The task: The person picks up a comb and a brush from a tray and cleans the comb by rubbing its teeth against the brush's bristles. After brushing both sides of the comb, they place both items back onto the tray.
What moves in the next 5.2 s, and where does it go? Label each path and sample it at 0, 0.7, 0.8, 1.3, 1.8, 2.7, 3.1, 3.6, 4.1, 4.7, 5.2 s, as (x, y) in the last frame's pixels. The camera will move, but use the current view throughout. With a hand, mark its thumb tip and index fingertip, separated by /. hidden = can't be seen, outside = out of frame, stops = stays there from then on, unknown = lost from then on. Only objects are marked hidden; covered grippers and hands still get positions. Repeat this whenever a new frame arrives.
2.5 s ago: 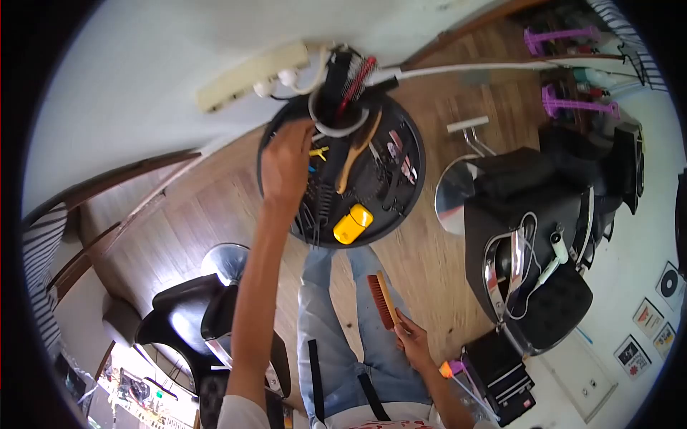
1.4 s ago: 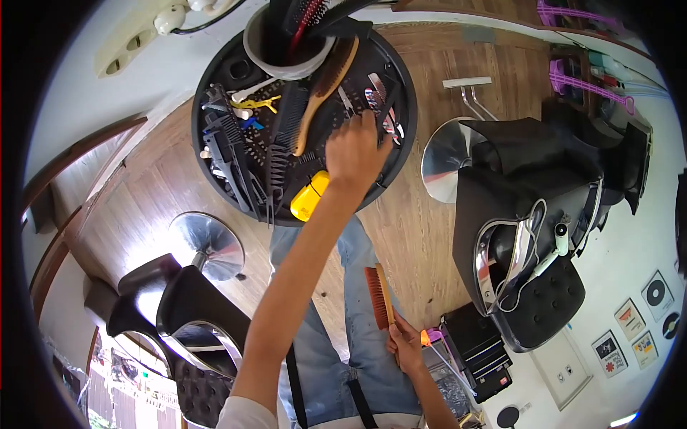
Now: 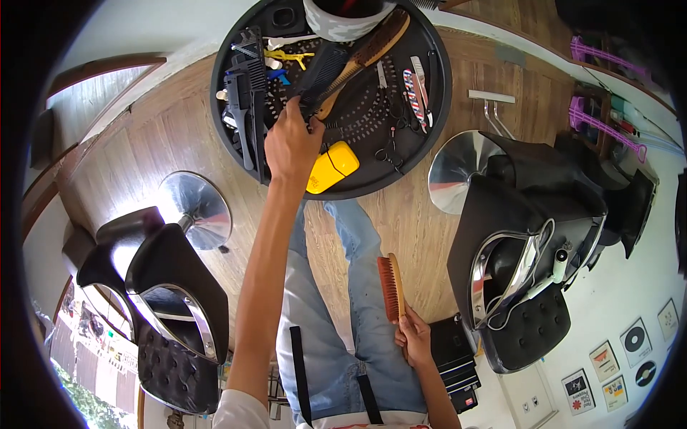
wooden brush with red bristles: (393, 290) (397, 271) (397, 258) (362, 111) (342, 27) (335, 16) (328, 65) (362, 52) (366, 43) (387, 41) (388, 42)
black wide-tooth comb: (319, 80) (303, 95) (292, 119) (299, 103) (277, 49) (287, 59) (287, 63) (260, 66) (250, 60) (277, 49) (255, 50)
black vent brush: (331, 88) (333, 99) (333, 119) (331, 91) (307, 39) (321, 63) (310, 75) (300, 65) (296, 53) (310, 41) (296, 43)
left hand: (312, 119)/(298, 104) (314, 129)/(306, 123) (315, 148)/(310, 145) (315, 129)/(315, 123) (307, 76)/(300, 67) (317, 90)/(312, 68) (311, 90)/(310, 73) (297, 94)/(290, 67) (291, 89)/(284, 59) (313, 85)/(306, 57) (298, 80)/(290, 52)
right hand: (400, 320)/(402, 301) (403, 301)/(403, 283) (403, 287)/(403, 269) (375, 149)/(375, 128) (360, 73)/(364, 50) (352, 73)/(355, 44) (358, 106)/(353, 84) (382, 97)/(383, 77) (383, 86)/(388, 67) (401, 79)/(407, 59) (398, 81)/(405, 60)

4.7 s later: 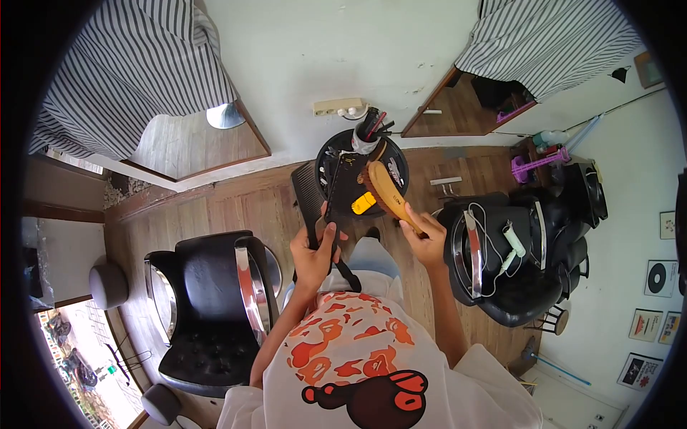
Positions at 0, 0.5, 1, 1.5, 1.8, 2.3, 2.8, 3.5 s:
wooden brush with red bristles: (388, 193) (388, 194) (382, 203) (380, 205) (346, 206) (357, 208) (352, 216) (370, 217)
black wide-tooth comb: (308, 198) (293, 195) (289, 201) (292, 204) (300, 205) (281, 207) stops
black vent brush: (334, 193) (325, 193) (325, 199) (328, 201) (334, 224) (322, 209) (325, 224) (330, 213)
left hand: (336, 229)/(330, 207) (326, 222)/(320, 200) (326, 227)/(319, 203) (328, 230)/(321, 208) (337, 233)/(331, 212) (325, 226)/(315, 208) (326, 232)/(318, 219) (322, 234)/(315, 215)
right hand: (401, 225)/(404, 205) (399, 226)/(402, 207) (395, 233)/(397, 213) (392, 236)/(392, 217) (372, 237)/(371, 216) (381, 240)/(381, 219) (378, 246)/(377, 227) (393, 246)/(393, 225)

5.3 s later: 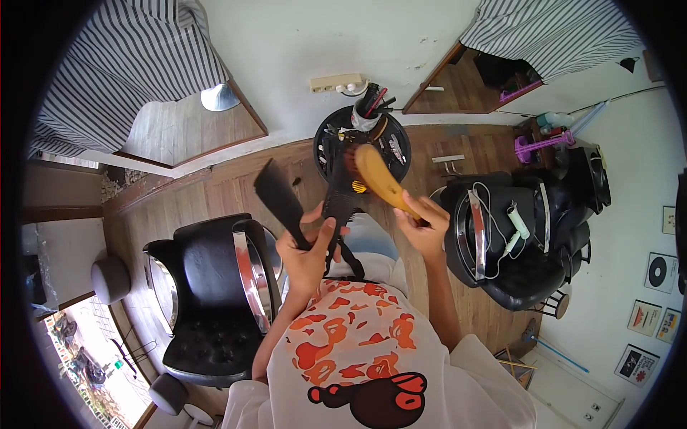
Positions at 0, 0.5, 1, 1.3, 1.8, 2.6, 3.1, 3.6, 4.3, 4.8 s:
wooden brush with red bristles: (381, 179) (383, 174) (345, 202) (382, 155) (369, 160) (377, 190) (377, 195) (377, 193) (361, 197) (375, 158)
black wide-tooth comb: (281, 199) (284, 203) (281, 186) (284, 190) (293, 192) (270, 188) (274, 188) (264, 186) (287, 186) (290, 188)
black vent brush: (340, 193) (342, 195) (337, 178) (334, 184) (342, 188) (329, 182) (335, 181) (328, 181) (339, 175) (344, 185)
left hand: (331, 226)/(326, 208) (333, 230)/(329, 212) (323, 212)/(316, 194) (326, 215)/(321, 198) (334, 219)/(329, 202) (322, 210)/(317, 197) (326, 213)/(320, 198) (321, 208)/(315, 195) (332, 210)/(326, 194) (334, 216)/(330, 198)
right hand: (395, 212)/(399, 193) (398, 208)/(402, 187) (377, 230)/(374, 208) (397, 198)/(405, 176) (390, 200)/(395, 180) (395, 221)/(399, 202) (394, 225)/(397, 206) (392, 223)/(394, 205) (389, 225)/(388, 206) (397, 197)/(403, 176)

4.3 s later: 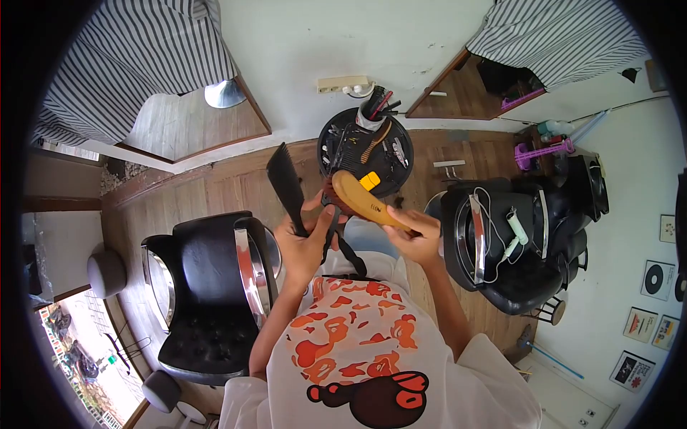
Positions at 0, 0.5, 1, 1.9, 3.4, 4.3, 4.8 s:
wooden brush with red bristles: (361, 199) (376, 161) (371, 153) (371, 177) (385, 177) (377, 190) (388, 195)
black wide-tooth comb: (287, 186) (290, 188) (290, 189) (289, 191) (278, 198) (275, 197) (267, 199)
black vent brush: (339, 177) (344, 187) (346, 188) (343, 190) (341, 193) (339, 191) (338, 187)
left hand: (331, 212)/(325, 195) (333, 218)/(330, 200) (331, 219)/(329, 204) (328, 221)/(323, 205) (331, 227)/(327, 209) (328, 221)/(324, 204) (326, 220)/(322, 205)
right hand: (388, 228)/(387, 209) (397, 201)/(403, 180) (387, 199)/(393, 176) (393, 210)/(398, 190) (402, 212)/(407, 192) (400, 222)/(404, 203) (404, 227)/(408, 209)

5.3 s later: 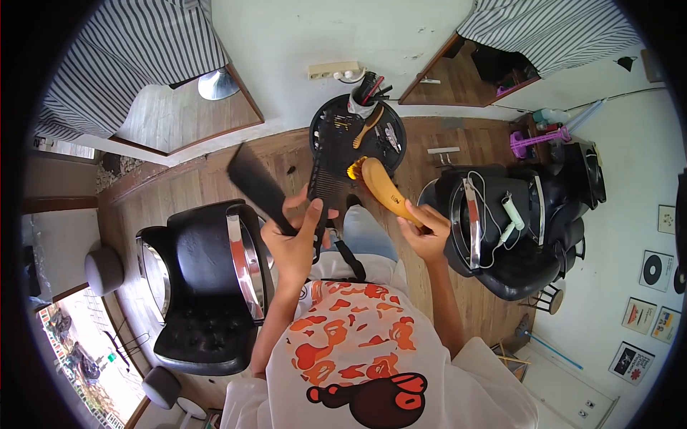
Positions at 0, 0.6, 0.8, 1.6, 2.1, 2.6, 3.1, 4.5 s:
wooden brush with red bristles: (385, 189) (358, 200) (367, 198) (349, 194) (399, 142) (452, 140) (394, 118) (356, 170)
black wide-tooth comb: (259, 186) (306, 191) (269, 192) (278, 182) (297, 208) (287, 226) (312, 256) (338, 153)
black vent brush: (327, 178) (345, 212) (335, 182) (341, 164) (356, 188) (395, 153) (368, 134) (353, 108)
left hand: (319, 206)/(314, 190) (334, 214)/(329, 199) (328, 213)/(323, 198) (325, 209)/(320, 194) (327, 234)/(326, 219) (294, 243)/(304, 241) (313, 278)/(324, 273) (329, 186)/(326, 159)
right hand: (397, 221)/(401, 203) (387, 229)/(390, 211) (390, 230)/(392, 211) (387, 213)/(391, 193) (377, 180)/(373, 176) (414, 163)/(418, 174) (388, 142)/(397, 144) (388, 202)/(375, 181)

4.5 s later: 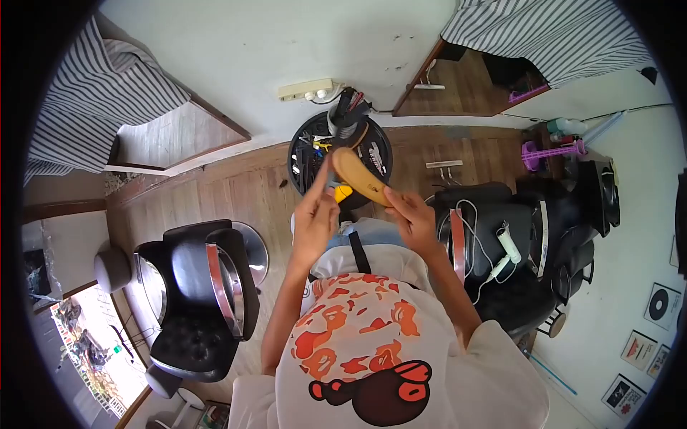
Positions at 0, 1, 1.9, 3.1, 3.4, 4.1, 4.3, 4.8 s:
wooden brush with red bristles: (362, 178) (346, 172) (355, 163) (328, 186) (362, 183) (359, 173) (357, 170) (353, 186)
black wide-tooth comb: (341, 161) (337, 187) (331, 178) (333, 168) (320, 168) (332, 183) (329, 181) (329, 164)
left hand: (332, 196)/(330, 167) (326, 216)/(322, 177) (323, 216)/(320, 181) (323, 216)/(322, 186) (307, 210)/(304, 178) (322, 219)/(319, 188) stops
right hand: (394, 211)/(380, 191) (399, 198)/(384, 178) (391, 195)/(381, 176) (376, 208)/(369, 190) (389, 207)/(387, 189) (394, 201)/(387, 184) (397, 201)/(389, 184) (395, 208)/(390, 186)

